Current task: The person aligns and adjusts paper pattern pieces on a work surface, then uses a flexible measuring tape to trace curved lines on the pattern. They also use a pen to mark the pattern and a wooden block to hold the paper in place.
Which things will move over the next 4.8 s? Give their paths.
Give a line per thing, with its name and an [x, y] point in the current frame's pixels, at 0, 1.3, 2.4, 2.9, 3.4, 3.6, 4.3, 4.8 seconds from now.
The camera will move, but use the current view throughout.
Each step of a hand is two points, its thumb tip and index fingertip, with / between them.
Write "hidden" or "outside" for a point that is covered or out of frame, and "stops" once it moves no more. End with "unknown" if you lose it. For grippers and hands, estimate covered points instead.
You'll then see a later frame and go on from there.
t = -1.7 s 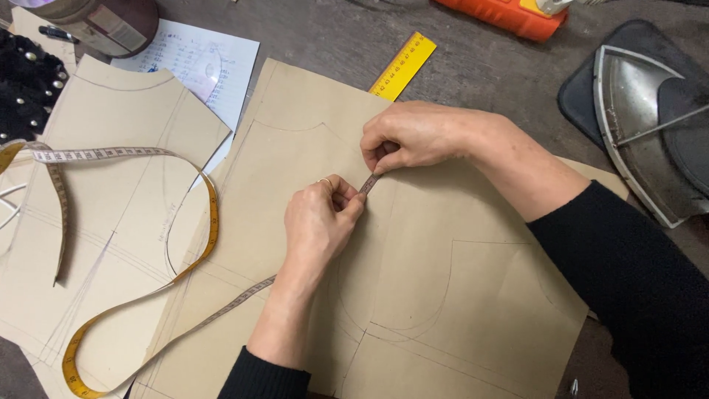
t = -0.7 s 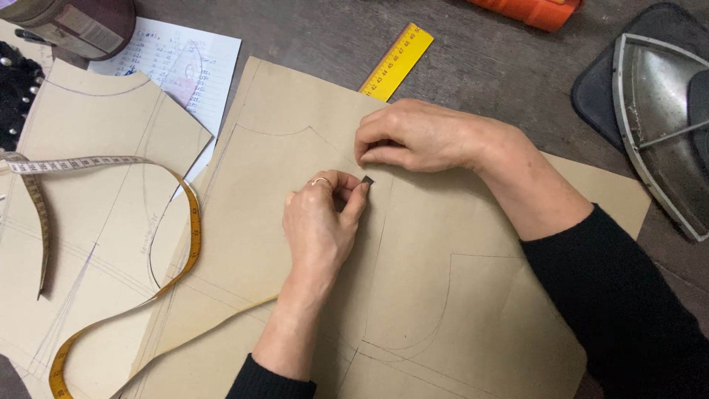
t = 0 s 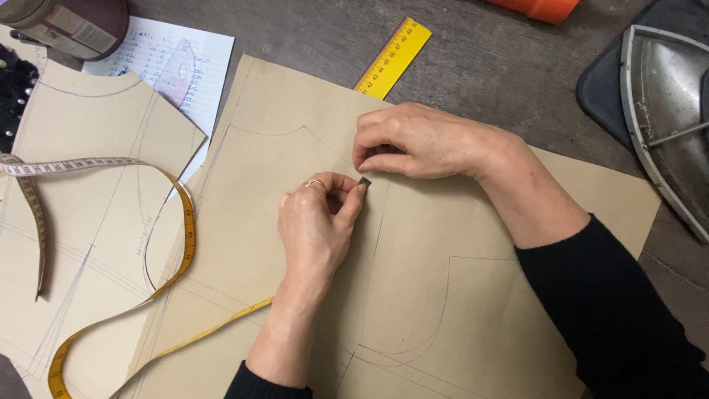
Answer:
left hand: [360, 190]/[356, 196] [361, 196]/[357, 198] [362, 194]/[358, 197] [362, 194]/[357, 199] [364, 194]/[357, 199] [363, 193]/[357, 199] [362, 197]/[356, 201] [337, 242]/[328, 238]
right hand: [359, 168]/[365, 172] [361, 184]/[368, 183] [355, 161]/[356, 169] [353, 166]/[358, 172] [354, 170]/[358, 173] [360, 185]/[362, 180] [358, 187]/[372, 185] [360, 190]/[372, 189]

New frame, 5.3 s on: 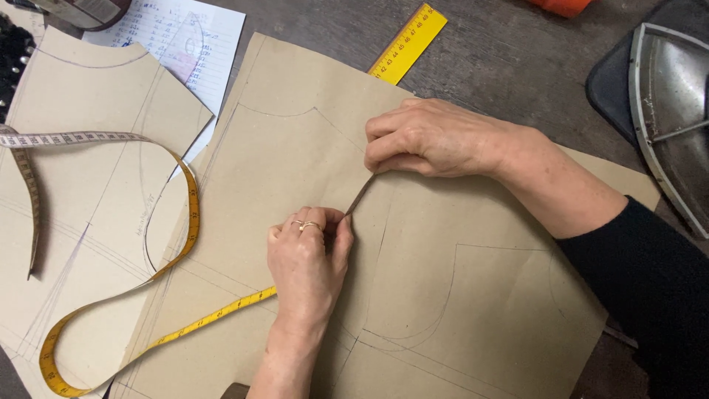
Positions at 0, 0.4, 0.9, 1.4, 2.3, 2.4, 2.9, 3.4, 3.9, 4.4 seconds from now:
right hand: [374, 174]/[379, 175] [377, 173]/[375, 178] [377, 174]/[378, 177] [375, 174]/[384, 175] [376, 173]/[376, 176] [377, 172]/[375, 175] [379, 172]/[365, 178] [380, 172]/[363, 176] [380, 173]/[364, 178] [360, 218]/[358, 209]

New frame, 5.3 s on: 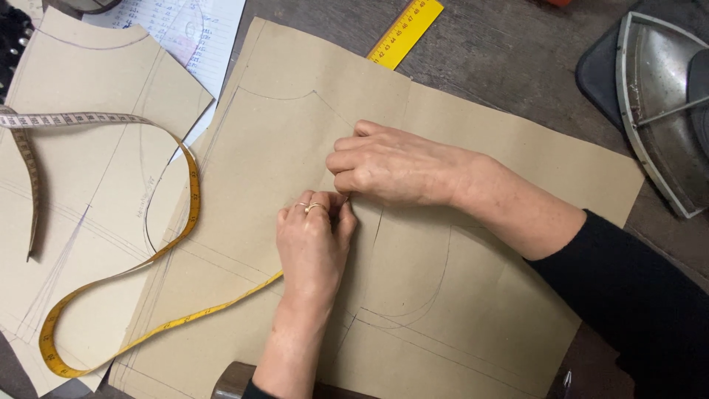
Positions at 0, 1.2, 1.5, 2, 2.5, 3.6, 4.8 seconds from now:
left hand: [341, 211]/[337, 210] [327, 238]/[326, 239] [326, 238]/[326, 240] [327, 239]/[326, 241] [324, 249]/[320, 254] [322, 251]/[321, 257] [322, 270]/[318, 278]
right hand: [353, 188]/[362, 194] [350, 190]/[364, 194] [348, 191]/[359, 195] [339, 212]/[348, 218] [340, 220]/[355, 220] [336, 215]/[351, 220] [327, 232]/[348, 237]

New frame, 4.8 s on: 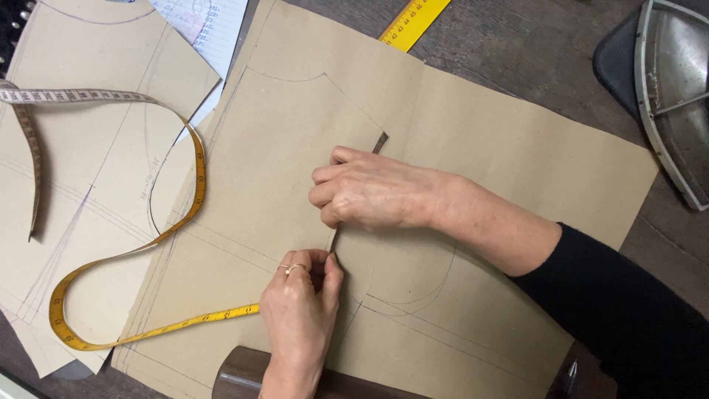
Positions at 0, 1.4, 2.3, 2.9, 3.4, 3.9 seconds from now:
left hand: [328, 257]/[324, 265] [330, 261]/[323, 268] [333, 272]/[327, 277] stops
right hand: [335, 218]/[356, 224] [328, 240]/[344, 243] [330, 233]/[348, 241] [330, 245]/[345, 250] stops

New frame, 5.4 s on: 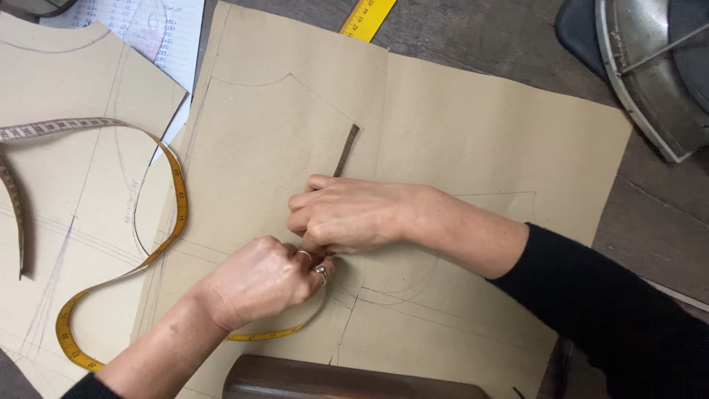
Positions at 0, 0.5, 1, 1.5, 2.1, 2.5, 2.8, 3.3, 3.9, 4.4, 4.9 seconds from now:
yellow and white measuring tape: [181, 213] [174, 228] [171, 236] [180, 216] [184, 198] [184, 184] [185, 181] [185, 179] [191, 180] [197, 182] [197, 185]
left hand: [300, 271]/[312, 268] [301, 259]/[303, 265] [305, 249]/[310, 259] [308, 252]/[310, 260] [335, 259]/[316, 259] [333, 264]/[320, 263] [333, 267]/[316, 261] [338, 261]/[322, 258] stops
right hand: [325, 256]/[333, 255] [342, 318]/[331, 299] [315, 340]/[314, 348] [326, 293]/[333, 296] [337, 290]/[333, 300] [338, 289]/[332, 299] [332, 288]/[331, 295] [333, 287]/[336, 292] [351, 296]/[342, 305] [353, 294]/[345, 307] [347, 292]/[343, 297]

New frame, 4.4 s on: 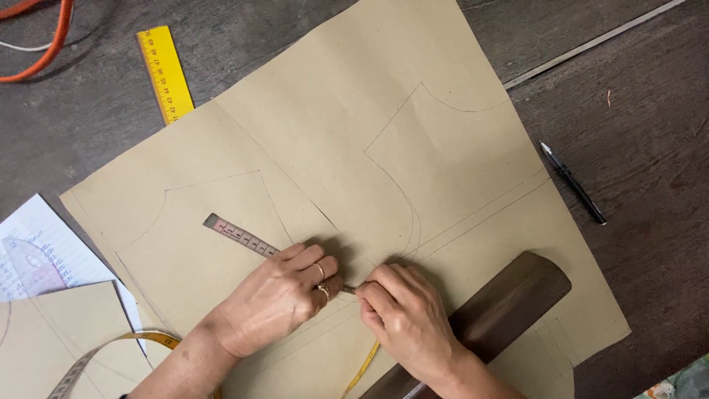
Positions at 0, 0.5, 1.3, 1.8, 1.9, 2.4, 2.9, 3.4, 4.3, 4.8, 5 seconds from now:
yellow and white measuring tape: [171, 341] [174, 343] [199, 355] [198, 357] [199, 356] [201, 357] [210, 363] [206, 363] [209, 359] [207, 355] [207, 353]
left hand: [337, 277]/[325, 284] [336, 275]/[324, 284] [349, 286]/[340, 292] [350, 284]/[339, 295] [351, 284]/[338, 296] [352, 283]/[341, 292] [360, 287]/[359, 288] [366, 286]/[360, 289] [366, 288]/[363, 286] [366, 285]/[359, 291] [367, 285]/[359, 292]
right hand: [368, 288]/[370, 305] [365, 290]/[364, 297] [369, 300]/[369, 287] [376, 287]/[378, 293] [376, 287]/[379, 296] [376, 287]/[379, 294] [380, 287]/[381, 294] [389, 292]/[392, 291] [396, 281]/[414, 296] [407, 284]/[414, 300] [399, 283]/[416, 301]

